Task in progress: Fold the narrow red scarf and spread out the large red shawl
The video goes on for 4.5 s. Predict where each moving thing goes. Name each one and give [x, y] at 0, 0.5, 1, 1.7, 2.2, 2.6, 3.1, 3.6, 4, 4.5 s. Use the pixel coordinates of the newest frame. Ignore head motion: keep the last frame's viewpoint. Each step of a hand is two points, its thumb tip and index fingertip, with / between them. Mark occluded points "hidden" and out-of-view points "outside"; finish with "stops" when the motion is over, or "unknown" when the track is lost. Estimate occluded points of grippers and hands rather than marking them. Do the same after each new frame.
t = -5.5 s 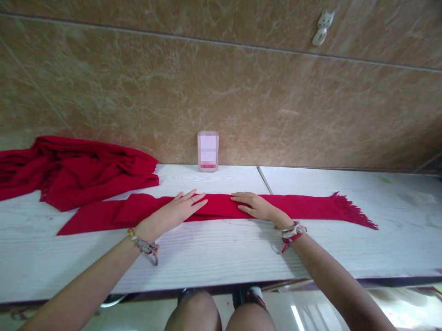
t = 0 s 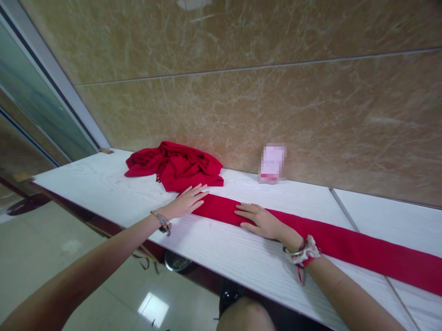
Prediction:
left hand: [200, 203]/[208, 195] [205, 208]/[212, 198] [205, 210]/[212, 198] [236, 213]/[239, 199] [236, 217]/[240, 202] [315, 234]/[311, 215] [291, 229]/[291, 212] [255, 217]/[261, 205] [257, 218]/[261, 205] [221, 210]/[227, 201]
right hand: [240, 225]/[232, 214] [241, 221]/[235, 208] [216, 218]/[218, 202] [242, 214]/[244, 200] [358, 243]/[344, 231] [360, 249]/[351, 230] outside outside [304, 235]/[297, 217] [299, 231]/[291, 216]

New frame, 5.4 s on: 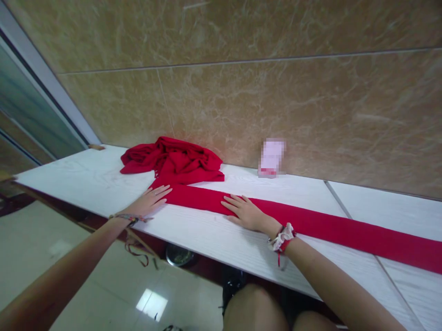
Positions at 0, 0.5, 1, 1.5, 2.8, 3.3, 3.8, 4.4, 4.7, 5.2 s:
narrow red fringed scarf: [280, 214] [280, 214] [284, 221] [305, 224] [233, 170] [246, 201] [258, 207] [254, 209] [260, 210] [263, 211]
left hand: [164, 199]/[171, 191] [165, 204]/[171, 196] [175, 182]/[170, 172] [252, 199]/[243, 164] [187, 165]/[186, 159] [186, 185]/[192, 177] [173, 187]/[181, 187] [173, 197]/[189, 193] [182, 197]/[193, 188] [154, 194]/[167, 191]
right hand: [226, 218]/[220, 203] [249, 230]/[238, 215] [224, 221]/[218, 202] [251, 182]/[252, 186] [383, 189]/[377, 186] unknown

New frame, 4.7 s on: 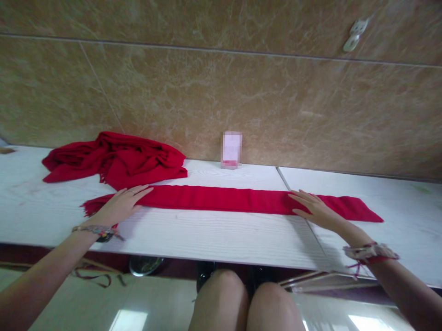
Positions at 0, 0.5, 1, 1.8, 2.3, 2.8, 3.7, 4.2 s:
left hand: [138, 200]/[152, 188] [97, 202]/[117, 195] [93, 189]/[107, 181] [115, 212]/[128, 203] [104, 211]/[124, 204] [103, 215]/[122, 208] [196, 217]/[204, 201] [210, 215]/[218, 199]
right hand: [291, 209]/[285, 196] [241, 212]/[233, 201] [241, 212]/[234, 201] [234, 210]/[226, 201] [234, 205]/[220, 201] [233, 208]/[220, 206] [233, 210]/[219, 209] [261, 206]/[246, 197]

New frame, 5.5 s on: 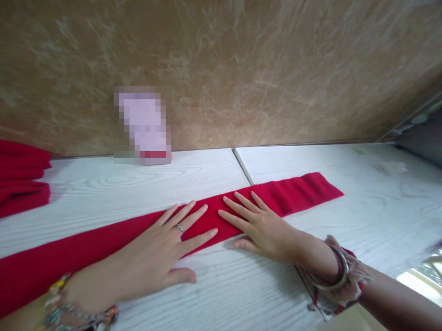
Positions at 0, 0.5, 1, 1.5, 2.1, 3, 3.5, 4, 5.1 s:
left hand: [199, 281]/[216, 235] [225, 260]/[230, 216] [272, 249]/[268, 211] [271, 246]/[268, 211] [269, 245]/[270, 213] unknown
right hand: [230, 248]/[218, 213] [285, 205]/[273, 185] [296, 195]/[281, 181] [328, 175]/[318, 167] [303, 182]/[292, 174] [325, 191]/[304, 181] [282, 198]/[270, 186] [221, 205]/[210, 193] [232, 194]/[224, 179]

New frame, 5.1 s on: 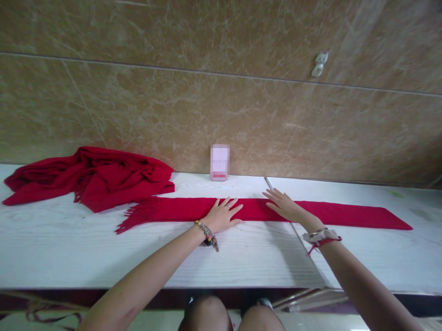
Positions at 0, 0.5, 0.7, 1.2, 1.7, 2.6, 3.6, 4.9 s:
narrow red fringed scarf: [250, 210] [250, 210] [250, 210] [250, 210] [250, 210] [250, 210] [250, 210] [241, 205]
left hand: [243, 221]/[243, 206] [177, 218]/[180, 203] [161, 218]/[164, 203] [192, 207]/[192, 195] [239, 211]/[238, 200] [287, 231]/[282, 213] [282, 230]/[284, 216] [283, 208]/[289, 202]
right hand: [266, 204]/[260, 195] [239, 210]/[233, 200] [239, 210]/[234, 200] [240, 210]/[234, 201] [250, 206]/[246, 198] [309, 207]/[303, 203] [317, 212]/[311, 205] [304, 227]/[298, 218]

